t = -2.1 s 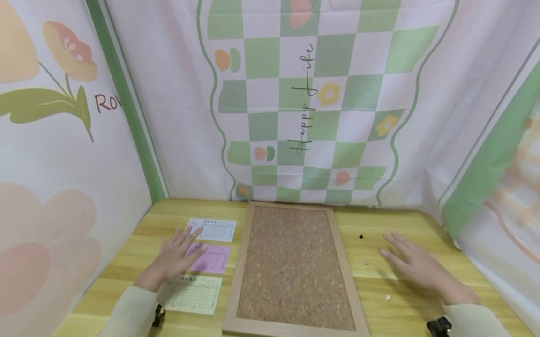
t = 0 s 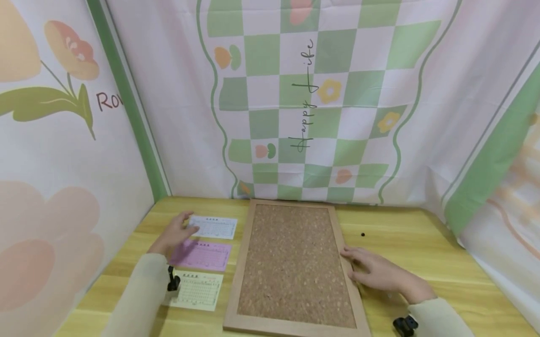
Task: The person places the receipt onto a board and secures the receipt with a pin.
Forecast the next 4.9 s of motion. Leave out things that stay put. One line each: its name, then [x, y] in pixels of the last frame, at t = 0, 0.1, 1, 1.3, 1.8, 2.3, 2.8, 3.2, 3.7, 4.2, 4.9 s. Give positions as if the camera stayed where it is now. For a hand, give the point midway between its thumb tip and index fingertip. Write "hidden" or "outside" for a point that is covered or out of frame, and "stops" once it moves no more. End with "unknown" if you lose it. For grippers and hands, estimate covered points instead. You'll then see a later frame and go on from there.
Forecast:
left hand: [207, 219] [207, 219] [207, 220] [207, 222] [210, 229] [210, 231] [208, 231] [209, 231] [209, 229] [206, 223] [202, 220]

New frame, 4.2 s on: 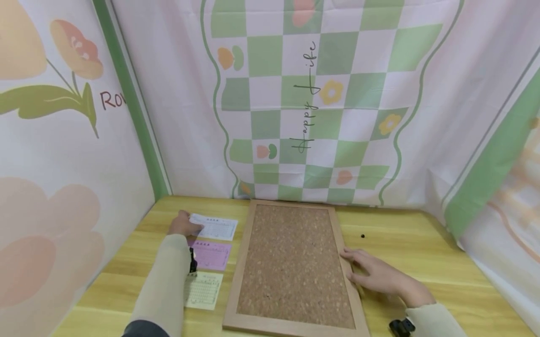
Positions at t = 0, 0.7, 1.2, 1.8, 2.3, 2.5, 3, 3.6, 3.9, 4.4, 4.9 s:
white paper receipt: [213, 227] [215, 226] [215, 222] [213, 219] [212, 218] [214, 216] [220, 214] [234, 218] [240, 221] [254, 223] [267, 228]
left hand: [206, 223] [203, 219] [201, 215] [200, 211] [199, 209] [200, 209] [207, 208] [220, 212] [226, 213] [240, 217] [252, 222]

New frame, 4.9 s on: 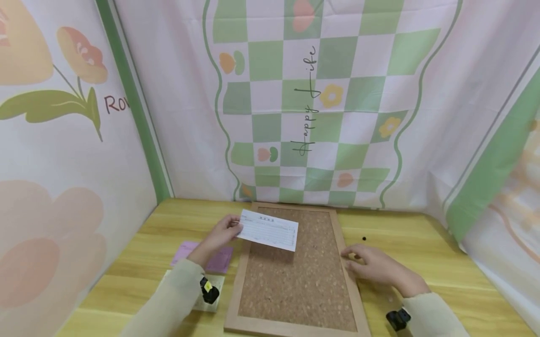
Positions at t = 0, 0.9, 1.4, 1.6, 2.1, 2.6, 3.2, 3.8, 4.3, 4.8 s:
white paper receipt: [268, 230] [282, 237] [289, 238] [292, 240] [294, 237] [293, 230] [293, 224] [294, 226] [294, 229] [293, 231]
left hand: [253, 224] [267, 229] [273, 232] [276, 233] [279, 231] [279, 225] [279, 218] [281, 221] [282, 225] [280, 227]
right hand: [353, 259] [342, 251] [335, 245] [334, 245] [335, 246] [332, 237] [330, 231] [332, 233] stops

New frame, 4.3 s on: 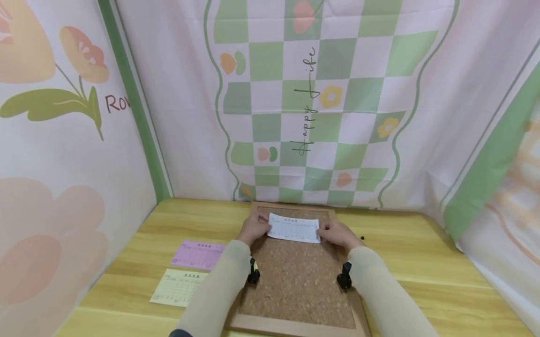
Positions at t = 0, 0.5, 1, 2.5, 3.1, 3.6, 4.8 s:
right hand: [332, 235] [333, 236] [333, 236] [333, 236] [333, 235] [342, 230] [375, 237]

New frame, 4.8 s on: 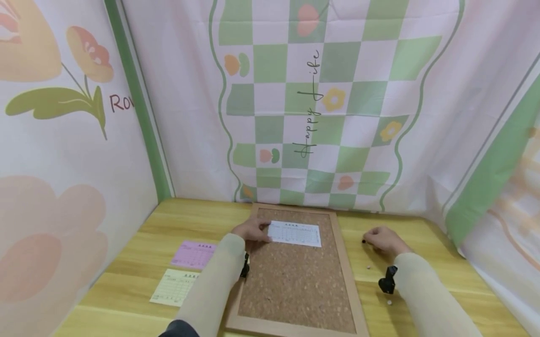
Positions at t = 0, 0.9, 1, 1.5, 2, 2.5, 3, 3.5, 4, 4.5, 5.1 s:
black pushpin: [364, 242] [363, 243] [363, 243] [365, 243] [360, 238] [343, 228] [324, 225] [308, 224] [296, 222] [292, 223] [291, 223]
right hand: [376, 240] [375, 242] [375, 242] [378, 241] [372, 237] [355, 227] [337, 225] [321, 223] [308, 220] [305, 221] [304, 223]

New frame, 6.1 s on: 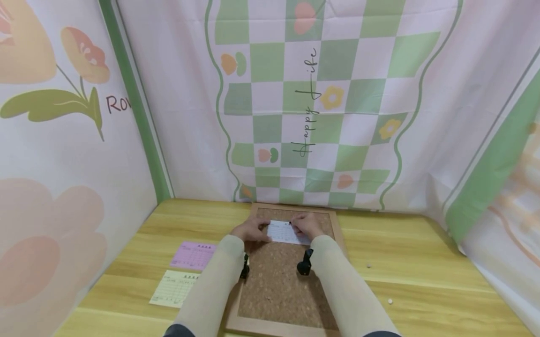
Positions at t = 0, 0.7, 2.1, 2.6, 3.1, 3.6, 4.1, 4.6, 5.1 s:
right hand: [303, 222] [303, 222] [305, 226] [305, 225] [307, 224] [321, 227] [332, 237] [346, 249] [350, 254]

